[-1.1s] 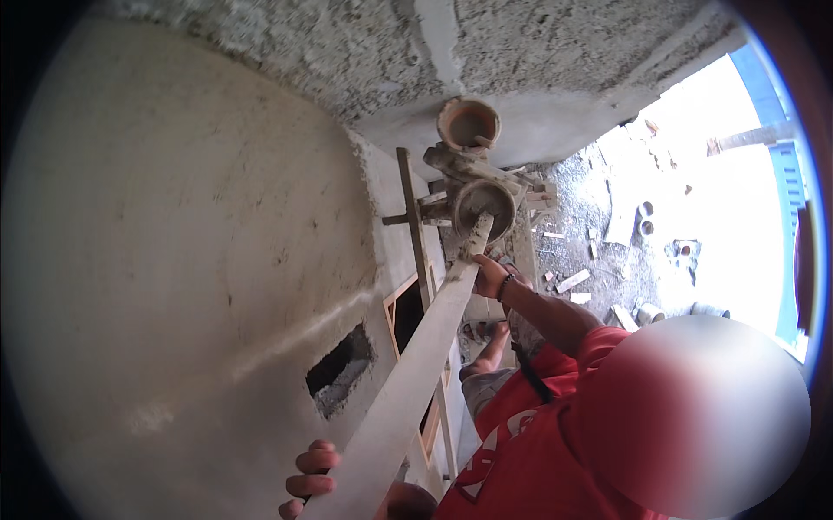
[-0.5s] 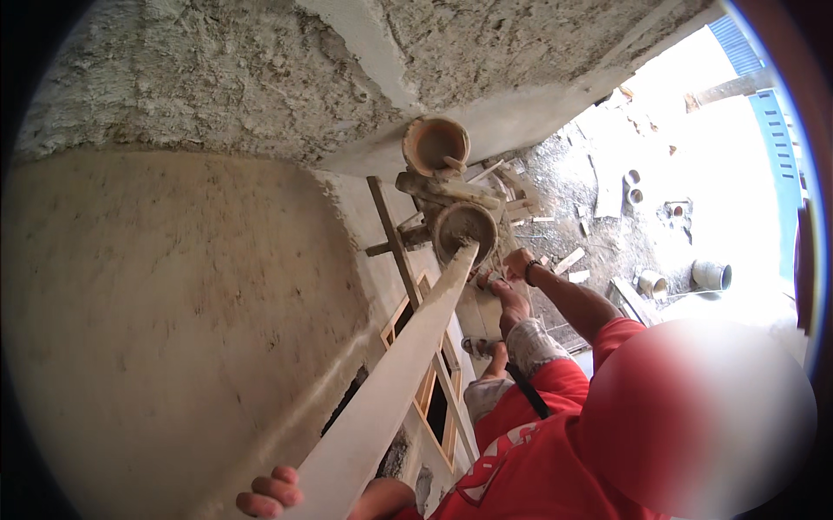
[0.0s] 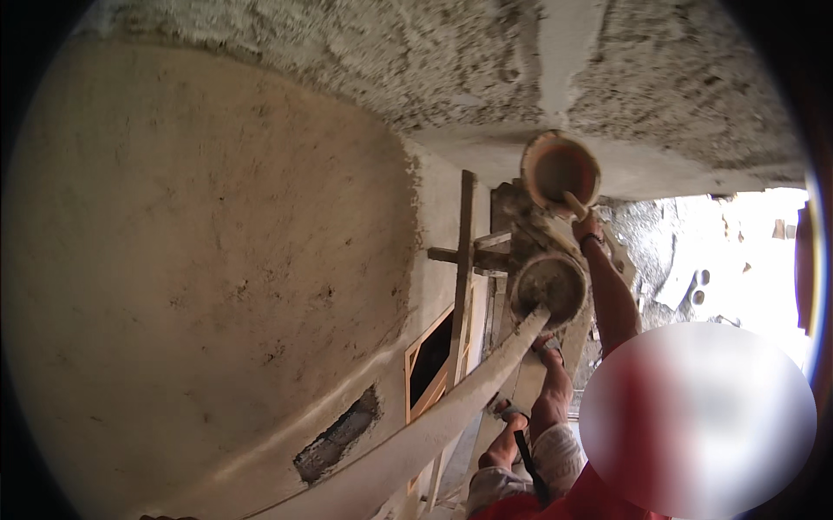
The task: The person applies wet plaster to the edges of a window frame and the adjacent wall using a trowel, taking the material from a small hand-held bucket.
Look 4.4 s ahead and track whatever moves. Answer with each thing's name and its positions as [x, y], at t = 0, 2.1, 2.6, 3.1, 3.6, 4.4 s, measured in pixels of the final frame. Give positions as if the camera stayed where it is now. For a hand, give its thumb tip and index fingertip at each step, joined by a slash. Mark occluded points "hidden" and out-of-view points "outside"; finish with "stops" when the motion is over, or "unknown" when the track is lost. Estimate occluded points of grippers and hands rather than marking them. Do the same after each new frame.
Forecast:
long wooden straightedge: [414, 445] outside outside outside outside hidden
wooden-handled trowel: [573, 203] [545, 389] [538, 457] [514, 457] [580, 370] outside
right hand: [574, 223]/[588, 211] [542, 390]/[549, 380] [541, 447]/[551, 430] [529, 458]/[537, 439] [567, 375]/[576, 370] outside

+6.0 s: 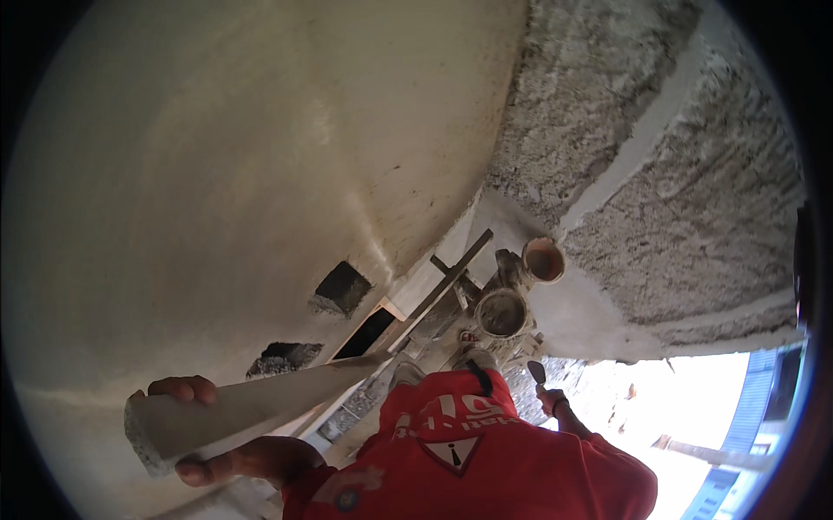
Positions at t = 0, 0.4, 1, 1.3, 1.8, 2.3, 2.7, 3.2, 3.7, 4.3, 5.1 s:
long wooden straightedge: [267, 400] [193, 476] outside [232, 516] [227, 504] [224, 487] [221, 481] [222, 478] [237, 473] stops
wooden-handled trowel: [539, 381] [530, 329] [491, 292] [474, 302] [488, 315] [494, 325] [493, 327] [493, 328] [503, 330] [533, 371] [512, 323]
left hand: [187, 472]/[143, 388] [160, 476]/[143, 472] outside [187, 516]/outside [187, 497]/[182, 506] [172, 475]/[167, 488] [170, 469]/[164, 483] [171, 461]/[163, 475] [178, 468]/[177, 495] [318, 398]/[315, 402] [393, 350]/[380, 343]
right hand: [536, 400]/[540, 402] [542, 342]/[547, 348] [507, 298]/[508, 294] [501, 312]/[500, 305] [495, 320]/[496, 314] [517, 337]/[520, 332] [515, 336]/[519, 334] [516, 339]/[519, 335] [515, 348]/[521, 349] [533, 383]/[539, 397] [517, 339]/[514, 334]

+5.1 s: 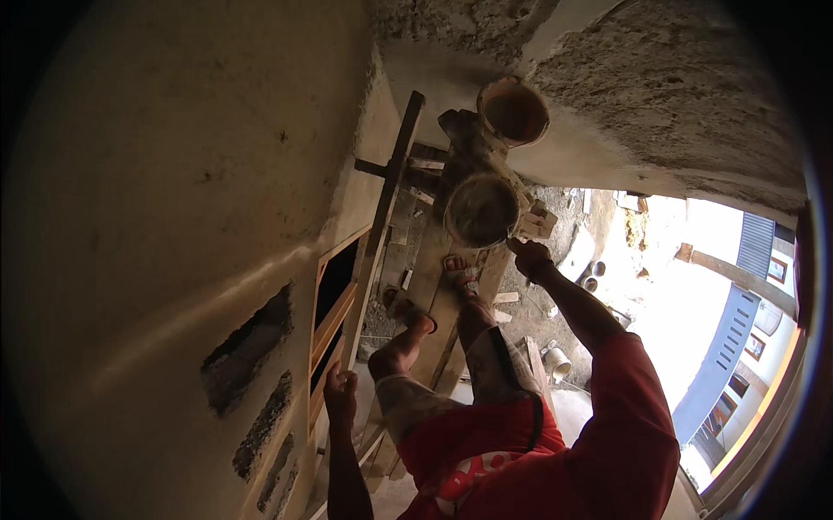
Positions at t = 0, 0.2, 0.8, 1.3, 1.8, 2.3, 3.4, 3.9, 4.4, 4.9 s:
wooden-handled trowel: [509, 238] [524, 226] [504, 212] [496, 213] [497, 218] [492, 219] [515, 235] [515, 235] [538, 234] [484, 220]
orange water bucket: [513, 112] [513, 112] [513, 112] [513, 112] [513, 112] [513, 112] [513, 112] [522, 125] [554, 173] [548, 194]
left hand: [356, 374]/[337, 362] [397, 271]/[384, 253] [450, 206]/[448, 203] [453, 204]/[450, 196] [455, 204]/[451, 190] [448, 207]/[445, 193] [454, 209]/[446, 195] [512, 225]/[515, 202] [525, 243]/[536, 226] [486, 228]/[490, 216]
right hand: [522, 257]/[515, 247] [525, 229]/[527, 226] [511, 226]/[511, 222] [507, 229]/[506, 223] [509, 233]/[506, 227] [511, 237]/[513, 231] [534, 128]/[530, 124] [528, 136]/[525, 129] [564, 182]/[562, 168] [571, 215]/[570, 210]

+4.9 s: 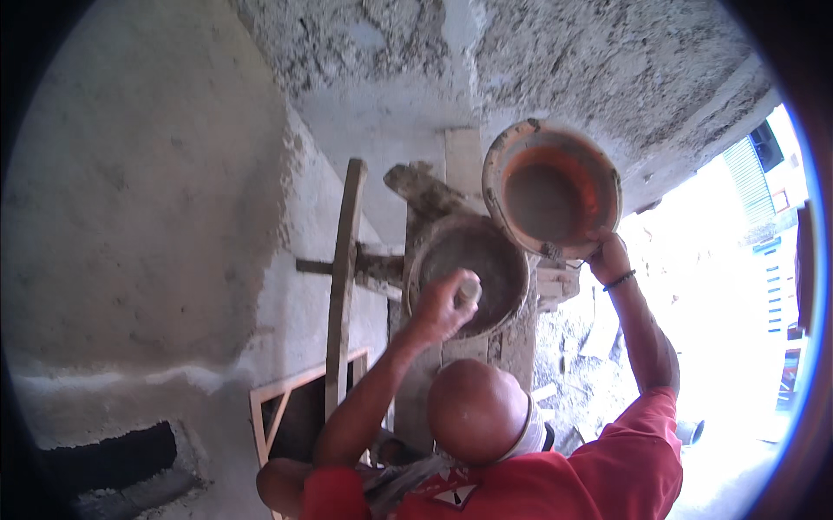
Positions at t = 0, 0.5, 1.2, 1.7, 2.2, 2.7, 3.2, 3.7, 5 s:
wooden-handled trowel: [466, 291] [438, 276] [443, 267] [447, 269] [449, 264] [464, 286] [447, 310] [469, 286] [496, 249]
orange water bucket: [552, 190] [546, 206] [539, 215] [545, 216] [547, 217] [538, 180] [462, 142] stops
left hand: [474, 303]/[475, 281] [444, 283]/[437, 257] [448, 268]/[438, 245] [450, 273]/[439, 246] [465, 266]/[440, 245] [468, 303]/[469, 286] [459, 319]/[458, 302] [481, 300]/[469, 284] [423, 306]/[426, 303]
right hand: [596, 231]/[591, 226] [595, 246]/[592, 233] [594, 247]/[595, 237] [597, 252]/[595, 232] [598, 254]/[598, 232] [578, 221]/[577, 214] [487, 162]/[482, 154] [510, 151]/[524, 151] [513, 250]/[515, 247]

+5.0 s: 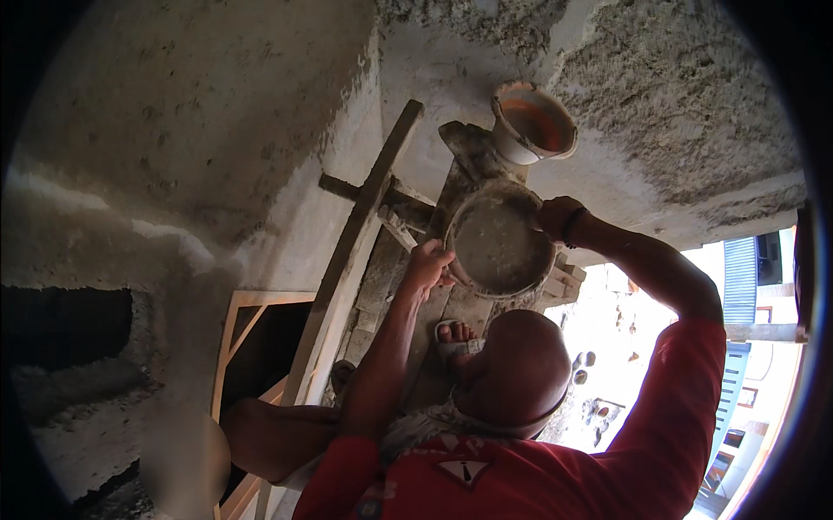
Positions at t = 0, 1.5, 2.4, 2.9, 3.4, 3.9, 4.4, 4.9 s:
wooden-handled trowel: [535, 222] [502, 237] [509, 261] [521, 216] [520, 247] [527, 277] [533, 239] [514, 254]
right hand: [549, 230]/[550, 228] [534, 269]/[528, 258] [536, 276]/[536, 272] [531, 231]/[534, 231] [543, 271]/[536, 268] [544, 290]/[531, 276] [551, 259]/[539, 247] [539, 278]/[531, 271]

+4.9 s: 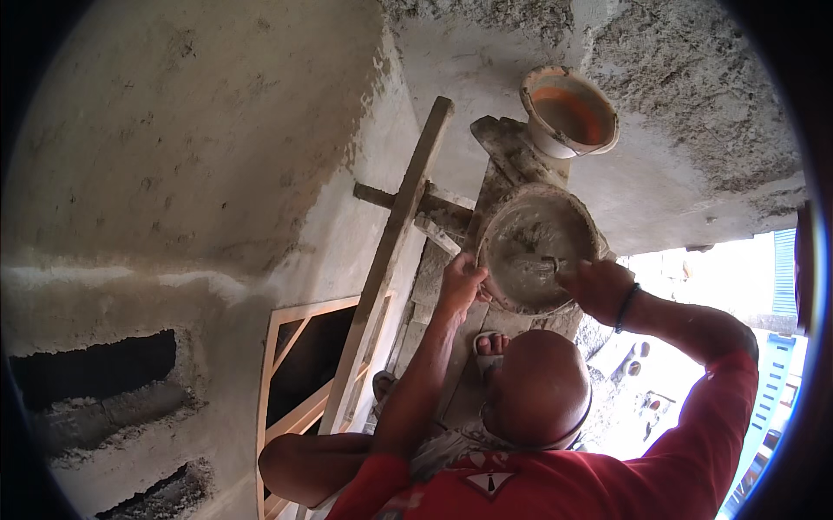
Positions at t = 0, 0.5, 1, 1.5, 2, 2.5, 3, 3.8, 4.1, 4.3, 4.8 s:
wooden-handled trowel: [554, 266] [562, 193] [543, 221] [556, 256] [554, 212] [583, 267] [575, 293] [567, 265] [562, 246] [547, 194] [550, 243]
left hand: [487, 269]/[484, 261] [488, 267]/[483, 259] [491, 266]/[485, 257] [491, 267]/[486, 259] [494, 262]/[493, 262] [494, 257]/[492, 253] [491, 259]/[490, 253] [507, 285]/[502, 281] [497, 273]/[495, 262] [492, 263]/[485, 240] [492, 260]/[495, 263]
right hand: [580, 294]/[573, 285] [581, 207]/[581, 204] [568, 232]/[568, 226] [589, 261]/[585, 254] [575, 224]/[573, 218] [597, 280]/[595, 275] [587, 301]/[575, 288] [582, 279]/[574, 265] [603, 252]/[589, 243] [571, 208]/[561, 199] [578, 248]/[559, 229]

